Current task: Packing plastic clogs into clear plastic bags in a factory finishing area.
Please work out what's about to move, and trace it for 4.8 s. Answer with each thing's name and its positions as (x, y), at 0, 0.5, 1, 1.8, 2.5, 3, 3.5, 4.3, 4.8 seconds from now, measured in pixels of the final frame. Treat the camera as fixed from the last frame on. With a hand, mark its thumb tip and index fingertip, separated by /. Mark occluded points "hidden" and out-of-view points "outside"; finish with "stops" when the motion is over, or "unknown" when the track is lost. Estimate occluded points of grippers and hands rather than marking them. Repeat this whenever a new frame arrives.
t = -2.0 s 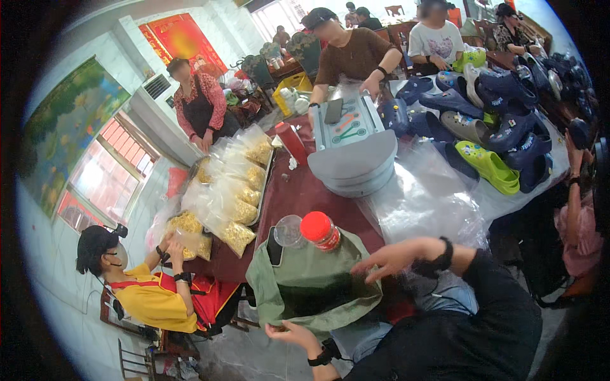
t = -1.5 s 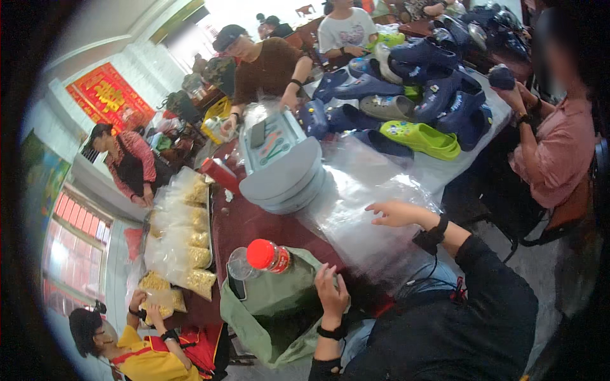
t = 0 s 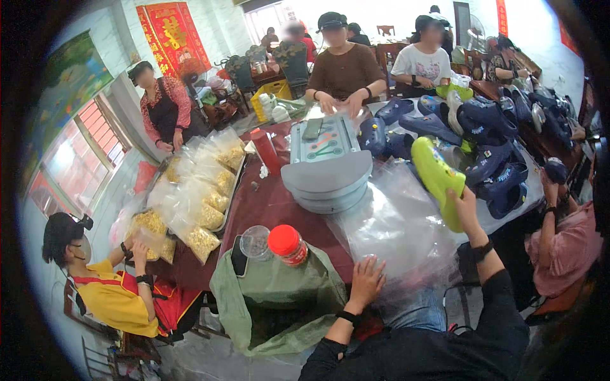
lime green clog: (438, 179) (423, 254) (416, 287) (421, 286) (409, 273) (404, 261) (403, 259) (407, 245) (397, 259)
clear plastic bag: (396, 227) (391, 222) (403, 225) (404, 222) (402, 219) (405, 217) (404, 217) (397, 207) (396, 218)
left hand: (385, 275)/(385, 261) (378, 264)/(377, 250) (378, 257)/(376, 242) (376, 246)/(372, 231) (379, 248)/(380, 230) (382, 253)/(385, 233) (391, 261)/(394, 240) (401, 271)/(406, 249) (380, 261)/(362, 243)
right hand: (450, 191)/(450, 186) (440, 249)/(432, 248) (432, 275)/(424, 279) (432, 274)/(424, 278) (416, 259)/(409, 258) (414, 250)/(406, 248) (414, 247)/(407, 245) (424, 247)/(413, 244) (416, 251)/(400, 253)

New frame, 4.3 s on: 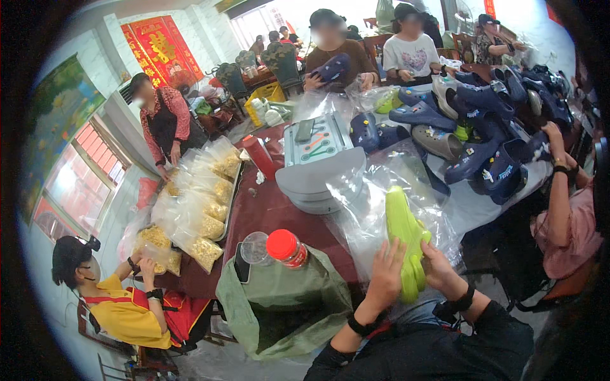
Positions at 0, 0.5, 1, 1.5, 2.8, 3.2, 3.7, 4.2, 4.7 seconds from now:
lime green clog: (406, 240) (398, 255) (392, 246) (391, 240) (395, 203) (402, 200) (394, 201) stops
clear plastic bag: (389, 205) (391, 215) (386, 219) (382, 216) (388, 215) (393, 219) (388, 221) (387, 221) (393, 224)
left hand: (400, 268)/(404, 245) (380, 259)/(360, 243) (369, 259)/(350, 249) (380, 257)/(372, 249) (378, 259)/(366, 246) (384, 262)/(372, 246) stops
right hand: (422, 242)/(412, 239) (415, 246)/(400, 249) (409, 238)/(393, 242) (408, 232)/(397, 233) (406, 247)/(410, 222) (407, 247)/(411, 223) (409, 247)/(412, 220) (412, 242)/(421, 220) (442, 216)/(443, 214)

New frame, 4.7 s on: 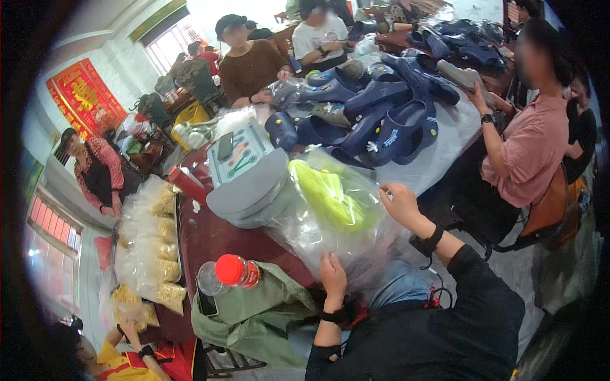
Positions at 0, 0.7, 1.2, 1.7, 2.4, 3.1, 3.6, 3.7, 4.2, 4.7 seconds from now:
navy clog with colorful cartoon charms: (378, 97) (378, 97) (378, 97) (374, 99) (361, 174) (347, 100) (338, 107) stops
navy clog with white charms: (346, 157) (346, 157) (346, 157) (346, 157) (346, 157) (346, 157) (348, 155) (347, 157) (342, 150) (313, 149)
left hand: (333, 254)/(322, 245) (334, 255)/(323, 245) (338, 261)/(329, 251) (340, 265)/(331, 254) (345, 256)/(330, 247) stops
right hand: (381, 193)/(382, 190) (388, 148)/(396, 132) (377, 111)/(389, 92) (374, 109)/(380, 83) (380, 201)/(385, 196) (360, 96)/(361, 85) (346, 146)/(351, 140) (345, 147)/(348, 143) (346, 158)/(340, 145) (338, 145)/(335, 140)

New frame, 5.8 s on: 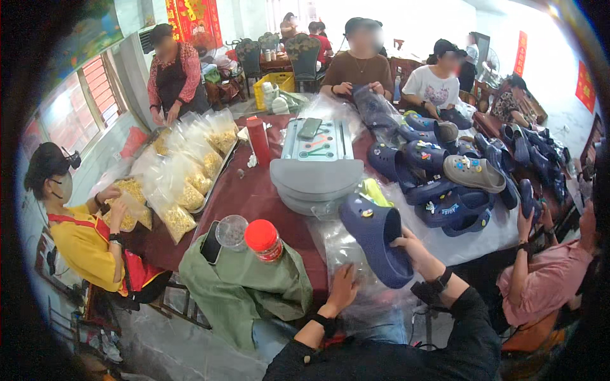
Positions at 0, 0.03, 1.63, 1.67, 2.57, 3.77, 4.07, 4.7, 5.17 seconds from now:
lime green clog: (376, 193) (376, 193) (376, 193) (376, 193) (376, 193) (364, 253) (412, 264) (457, 134) (452, 146)
clear plastic bag: (360, 262) (360, 262) (360, 262) (360, 262) (360, 262) (356, 232) (354, 217) (366, 227) (376, 228)
navy clog with white charms: (376, 238) (376, 241) (397, 300) (399, 299) (383, 167) stops
left hand: (359, 279)/(355, 263) (359, 278)/(355, 263) (360, 265)/(362, 248) (358, 265)/(359, 248) (349, 270)/(349, 259) (330, 258)/(320, 242) (330, 252)/(332, 243) (350, 266)/(333, 245) (349, 272)/(350, 257)
right hand: (393, 242)/(388, 228) (392, 246)/(388, 230) (422, 311)/(409, 285) (425, 309)/(414, 282) (392, 198)/(396, 197) (385, 293)/(381, 272) (435, 289)/(427, 257) (457, 153)/(461, 139) (470, 175)/(480, 177)

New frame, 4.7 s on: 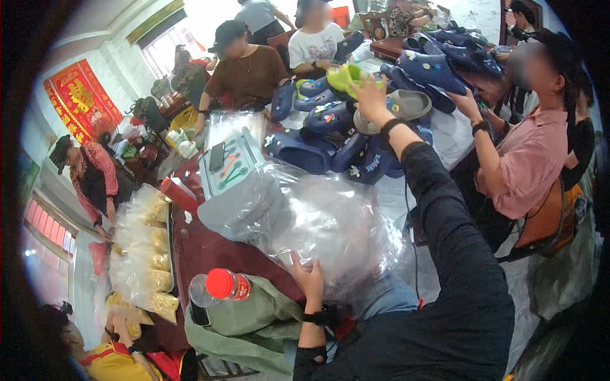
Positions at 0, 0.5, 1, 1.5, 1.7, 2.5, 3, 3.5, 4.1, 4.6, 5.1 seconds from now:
lime green clog: (348, 79) (352, 94) stops
clear plastic bag: (305, 221) (312, 219) (306, 217) (306, 217) (306, 217) (314, 224) (300, 229) (296, 232) (301, 219) (310, 226) (313, 233)
gray clog with charms: (396, 109) (388, 115) (301, 91) (282, 119) stops
navy clog with blue lettering: (375, 162) (375, 162) (375, 162) (375, 162) (375, 162) (397, 162) (389, 265) (364, 246) (346, 240) (335, 231) (322, 220)
left hand: (318, 260)/(292, 251) (320, 267)/(311, 254) (344, 272)/(333, 255) (346, 271)/(333, 254) (343, 271)/(331, 255) (324, 272)/(319, 251) (325, 260)/(323, 243) (354, 254)/(360, 240) (334, 256)/(323, 239) (327, 270)/(315, 248) (325, 262)/(316, 251)
right hand: (358, 97)/(355, 82) (386, 109)/(398, 104) (302, 99)/(311, 87) (353, 103)/(358, 94) (376, 110)/(380, 105) (401, 178)/(408, 172) (397, 249)/(391, 251) (383, 231)/(375, 230) (366, 231)/(356, 231) (351, 219)/(338, 219) (336, 259)/(341, 227)

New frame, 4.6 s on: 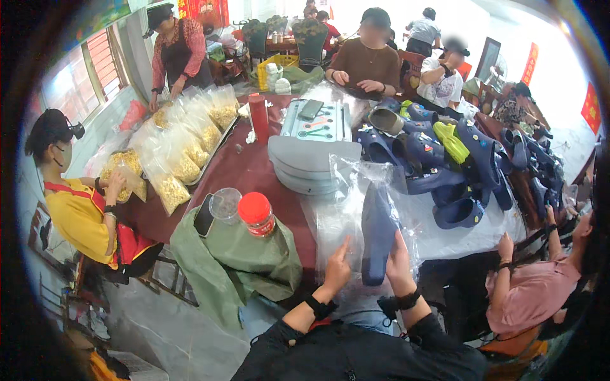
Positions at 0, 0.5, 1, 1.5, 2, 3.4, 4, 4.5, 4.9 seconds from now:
clear plastic bag: (370, 214) (367, 222) (369, 219) (375, 221) (381, 221) (384, 224) (379, 223) (380, 220) (369, 222)
navy clog with blue lettering: (377, 233) (373, 217) (377, 213) (386, 213) (396, 214) (380, 222) stops
navy clog with green charm: (435, 180) (435, 180) (435, 180) (435, 180) (435, 180) (435, 180) (435, 180) (428, 197) (445, 244)
left hand: (345, 261)/(350, 236) (348, 253)/(347, 239) (343, 252)/(342, 238) (365, 244)/(370, 238) (356, 248)/(363, 233) (354, 261)/(360, 247) (348, 265)/(349, 255) (353, 266)/(353, 256) (356, 263)/(357, 254)
right hand: (396, 233)/(386, 226) (360, 256)/(382, 234) (382, 243)/(391, 223) (382, 270)/(406, 244) (407, 238)/(417, 222) (401, 256)/(406, 223) (414, 183)/(427, 170) (423, 202)/(430, 191) (424, 270)/(431, 255)

